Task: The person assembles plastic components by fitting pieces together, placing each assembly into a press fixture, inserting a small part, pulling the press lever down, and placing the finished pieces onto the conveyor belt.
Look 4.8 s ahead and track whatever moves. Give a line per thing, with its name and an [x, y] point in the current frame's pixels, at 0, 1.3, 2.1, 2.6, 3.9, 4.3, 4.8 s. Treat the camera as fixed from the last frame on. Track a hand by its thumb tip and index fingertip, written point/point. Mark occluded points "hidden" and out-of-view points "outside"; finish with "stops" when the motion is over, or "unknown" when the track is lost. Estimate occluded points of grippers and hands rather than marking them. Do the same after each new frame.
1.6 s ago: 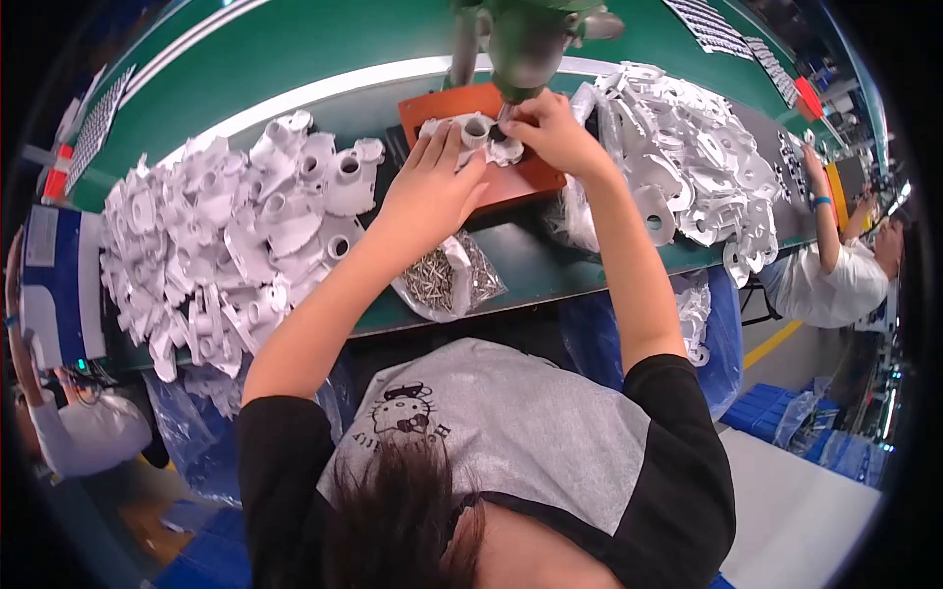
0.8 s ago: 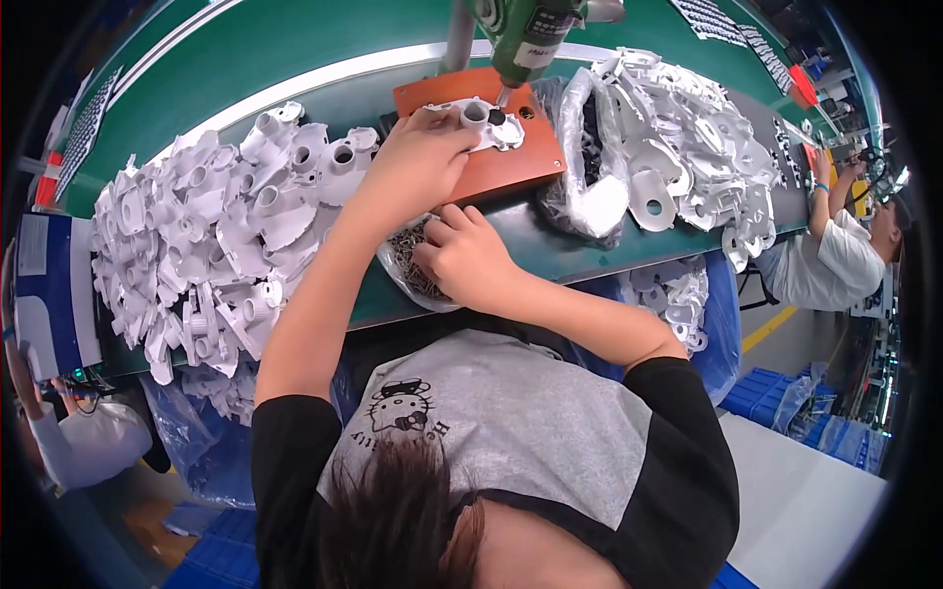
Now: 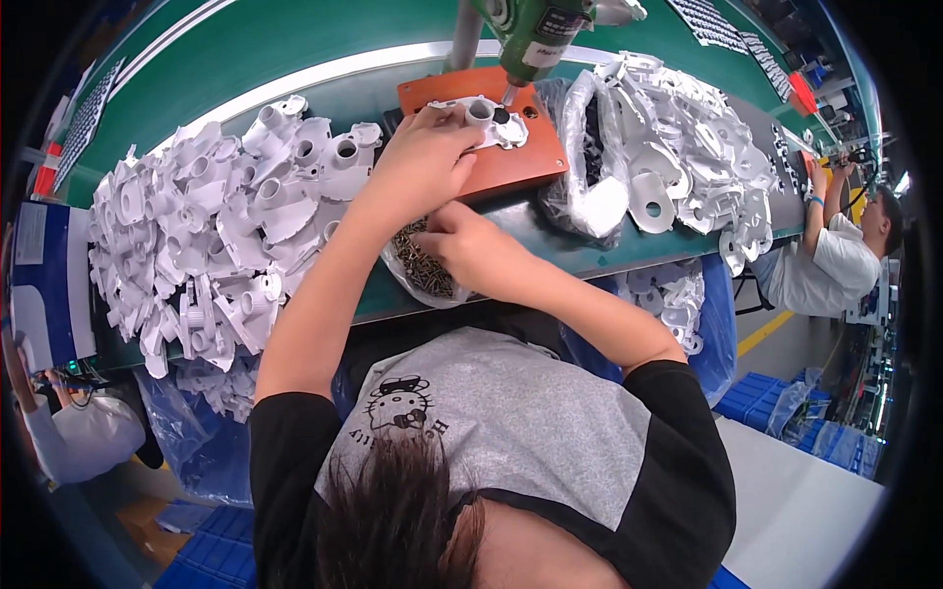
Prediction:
white plastic housing assembly: [480, 119] [478, 120] [471, 123] [483, 118] [488, 100] [359, 35] [419, 7]
white plastic housing with tube: [351, 159] [351, 159] [351, 159] [351, 159] [351, 159] [351, 159] [358, 139]
small metal pin: [414, 236] [504, 111] hidden hidden hidden hidden hidden
left hand: [468, 157]/[478, 133] [473, 158]/[477, 138] [468, 161]/[470, 138] [475, 162]/[475, 137] [458, 102]/[467, 75] [351, 33]/[334, 24] [355, 143]/[343, 125]
right hand: [435, 251]/[418, 238] [508, 114]/[503, 105] outside [748, 287]/[734, 287] outside [646, 226]/[668, 220] [689, 216]/[678, 205]

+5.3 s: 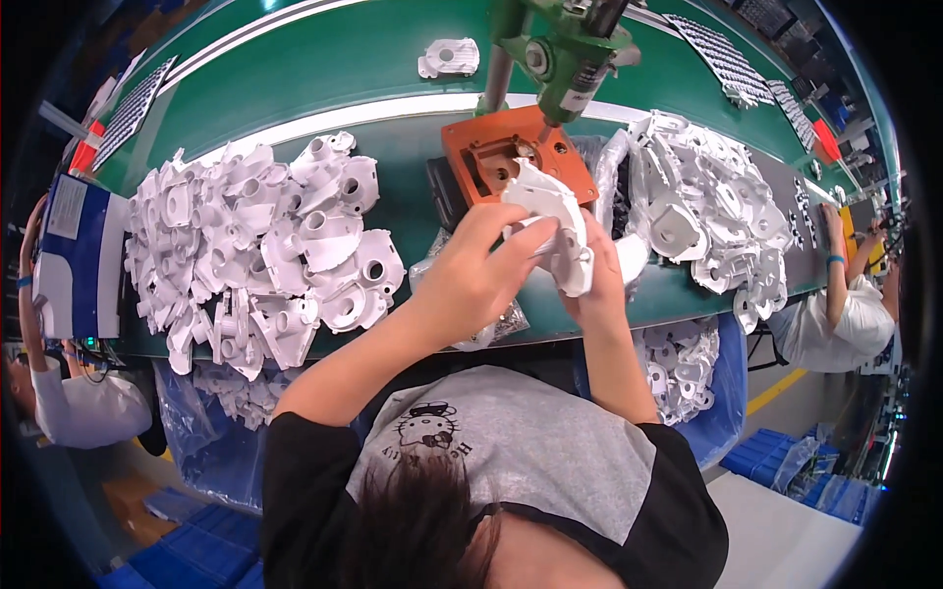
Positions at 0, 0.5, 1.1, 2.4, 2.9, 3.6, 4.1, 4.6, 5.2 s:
white plastic housing with tube: [539, 211] [533, 225] [536, 234] [543, 153] [520, 156] [511, 160] stops
flat white plastic cover: [575, 253] [557, 256] [552, 257] [553, 159] [543, 163] [540, 168] [538, 171] [532, 171] hidden
small black plastic insert: hidden hidden hidden hidden [595, 149] [537, 155] stops
small metal pin: hidden hidden hidden hidden hidden hidden hidden [470, 270] [539, 143]
left hand: [524, 262]/[547, 225] [513, 262]/[537, 227] [516, 263]/[533, 231] [510, 176]/[508, 167] [509, 185]/[510, 173] [517, 225]/[511, 170] [524, 220]/[503, 182] stops
right hand: [584, 224]/[550, 210] [568, 242]/[541, 235] [561, 238]/[542, 246] [616, 187]/[619, 184] [603, 159]/[598, 143] [545, 175]/[540, 153] [457, 312]/[452, 301] [479, 279]/[477, 272] [544, 142]/[549, 135]

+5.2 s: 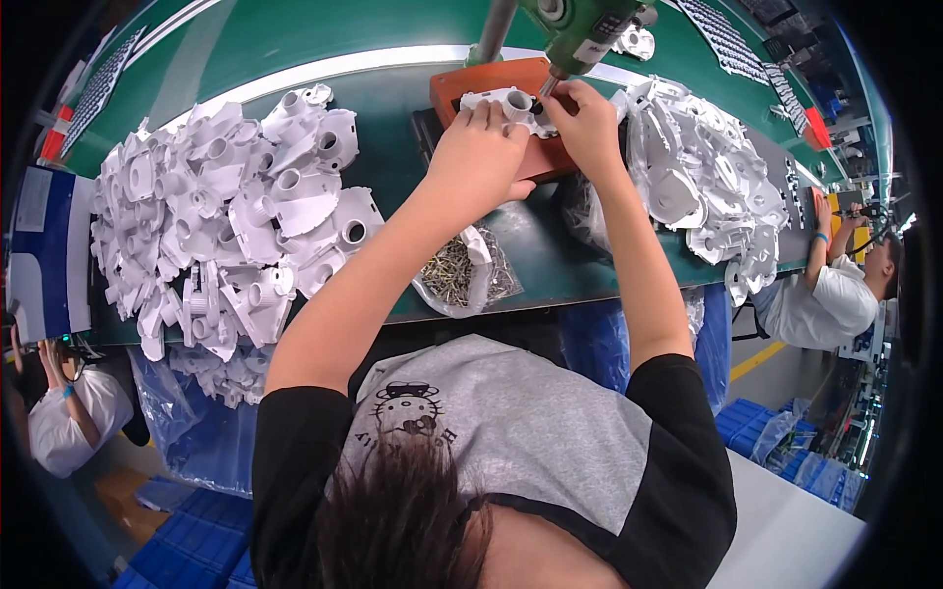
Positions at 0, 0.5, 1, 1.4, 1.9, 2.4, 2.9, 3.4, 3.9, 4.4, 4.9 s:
white plastic housing with tube: [513, 110] [515, 109] [535, 114] [509, 112] [514, 113] [537, 109] [449, 40] [619, 50] stops
flat white plastic cover: hidden hidden [562, 128] [538, 125] [543, 127] [553, 117] [449, 59] [619, 54] stops
white plastic housing with tube: [334, 140] [334, 140] [334, 140] [334, 140] [334, 140] [334, 140] [334, 140] [350, 129] [335, 122] [505, 136] [567, 192]
flat white plastic cover: [673, 197] [673, 197] [673, 197] [673, 197] [673, 197] [673, 197] [673, 197] [670, 204] [707, 190] [657, 177] [543, 199]
metal press lever with red grip: hidden hidden hidden [740, 77] [696, 121] hidden hidden hidden hidden hidden hidden
left hand: [518, 180]/[505, 133] [519, 184]/[511, 127] [533, 186]/[529, 133] [515, 188]/[507, 132] [513, 186]/[505, 129] [520, 113]/[532, 73] [436, 47]/[409, 16] [343, 147]/[340, 114] [310, 138]/[317, 121] [437, 93]/[466, 93] [504, 160]/[531, 157]
right hand: [546, 97]/[551, 91] [545, 133]/[542, 107] outside [824, 114]/[834, 138] [759, 256]/[738, 264] unknown

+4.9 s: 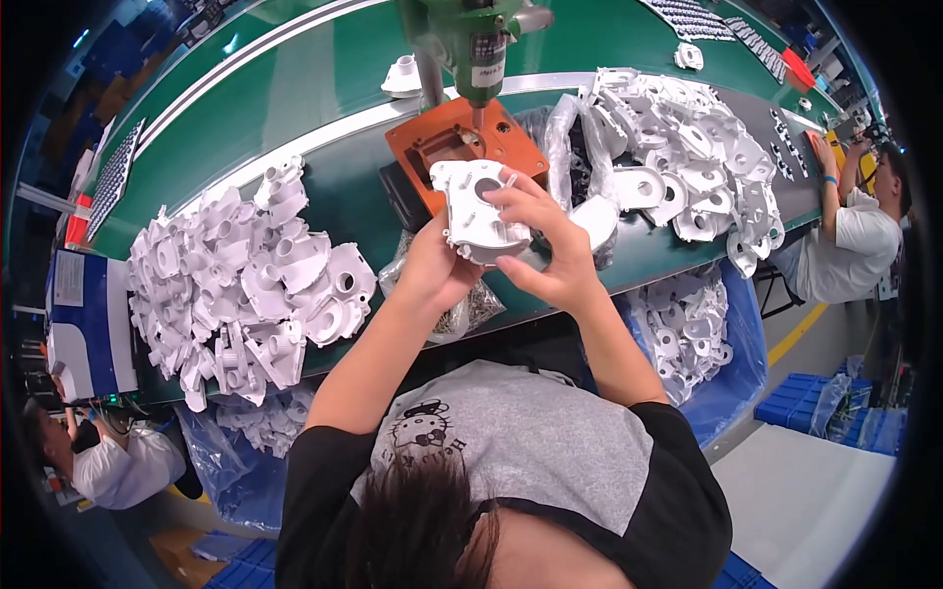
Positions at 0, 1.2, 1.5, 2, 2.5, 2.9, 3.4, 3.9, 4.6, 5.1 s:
white plastic housing with tube: [476, 211] [463, 132] [474, 127] [466, 137] [460, 144] [448, 142] [437, 143] [425, 160] stops
flat white plastic cover: [488, 221] [476, 140] [489, 133] [486, 139] [484, 151] [479, 150] [469, 154] [460, 158] stops
small black plastic insert: hidden hidden hidden [579, 144] [520, 129] [487, 128] [479, 140] stops
left hand: [451, 195]/[479, 185] [439, 157]/[442, 132] [471, 156]/[456, 126] [464, 167]/[460, 150] [459, 170]/[461, 160] [457, 167]/[461, 152] [463, 179]/[469, 155] [450, 171]/[475, 153] [453, 169]/[475, 156] [489, 204]/[476, 154]
right hand: [504, 254]/[501, 221] [579, 174]/[577, 166] [580, 168]/[580, 164] [582, 150]/[583, 142] [531, 141]/[528, 128] [497, 130]/[493, 119] [489, 139]/[485, 130] [469, 220]/[463, 204] [426, 283]/[431, 277] [494, 127]/[498, 125]

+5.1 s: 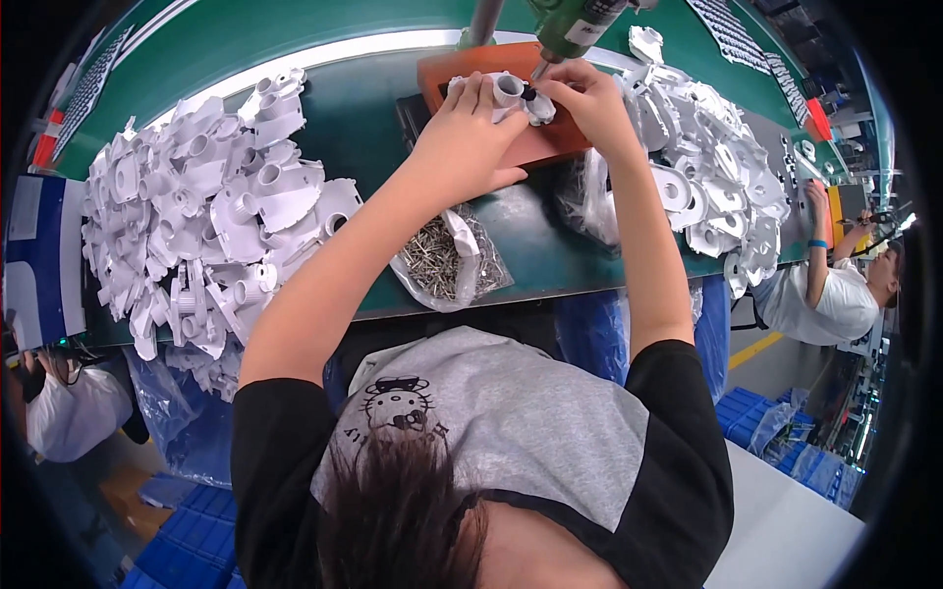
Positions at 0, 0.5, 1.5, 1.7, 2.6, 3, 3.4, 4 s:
white plastic housing with tube: [508, 96] [509, 94] [509, 85] [527, 88] [556, 97] [451, 84] outside outside
flat white plastic cover: [538, 109] [537, 105] [538, 98] [556, 102] [578, 111] [454, 95] outside outside
flat white plastic cover: [670, 188] [670, 188] [670, 188] hidden hidden hidden [657, 178] [691, 188]
left hand: [516, 165]/[517, 109] [514, 166]/[516, 111] [506, 167]/[509, 108] [511, 174]/[514, 114] [493, 100]/[494, 56] [433, 61]/[426, 49] [350, 98]/[336, 66] [283, 178]/[265, 164]
right hand: [543, 85]/[544, 84] [539, 82]/[537, 82] outside/[703, 1] [784, 10]/[773, 14] unknown

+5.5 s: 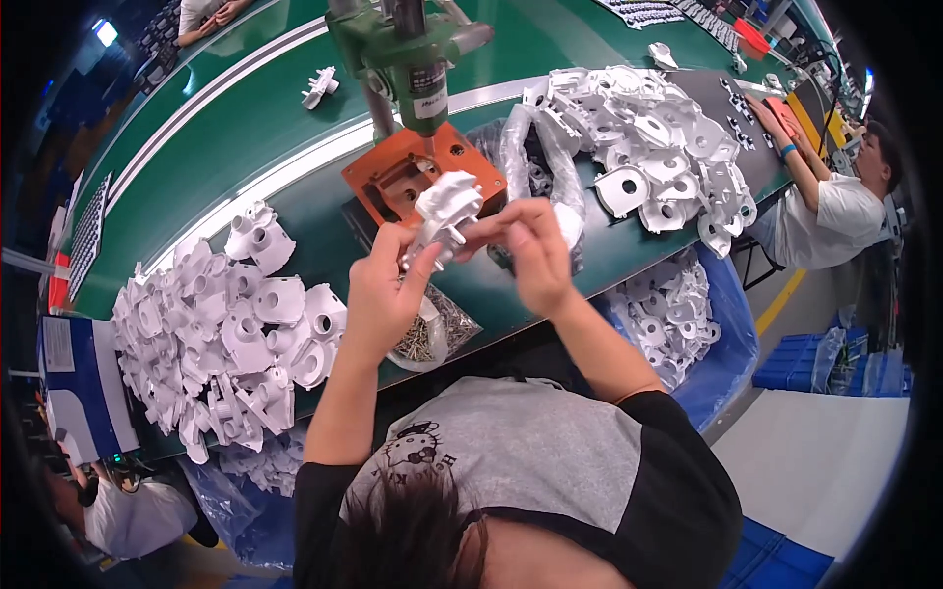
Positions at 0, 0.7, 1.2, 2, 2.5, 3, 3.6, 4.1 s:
white plastic housing with tube: [439, 221] [415, 173] [409, 179] [416, 175] stops
flat white plastic cover: [455, 200] [440, 173] [443, 172] [447, 172] stops
small black plastic insert: hidden [519, 140] [429, 161] stops
small metal pin: hidden hidden hidden hidden [406, 293] [440, 152] [437, 153] hidden
left hand: [429, 244]/[413, 238] [418, 201]/[410, 193] [407, 213]/[409, 200] [404, 203]/[416, 191] [411, 209]/[412, 199] [437, 214]/[422, 189] stops
right hand: [509, 231]/[496, 216] [531, 146]/[521, 138] [438, 169]/[433, 159] [399, 326]/[398, 321] [416, 295]/[411, 284] [445, 146]/[449, 145] [433, 152]/[436, 142] [442, 75]/[447, 83]

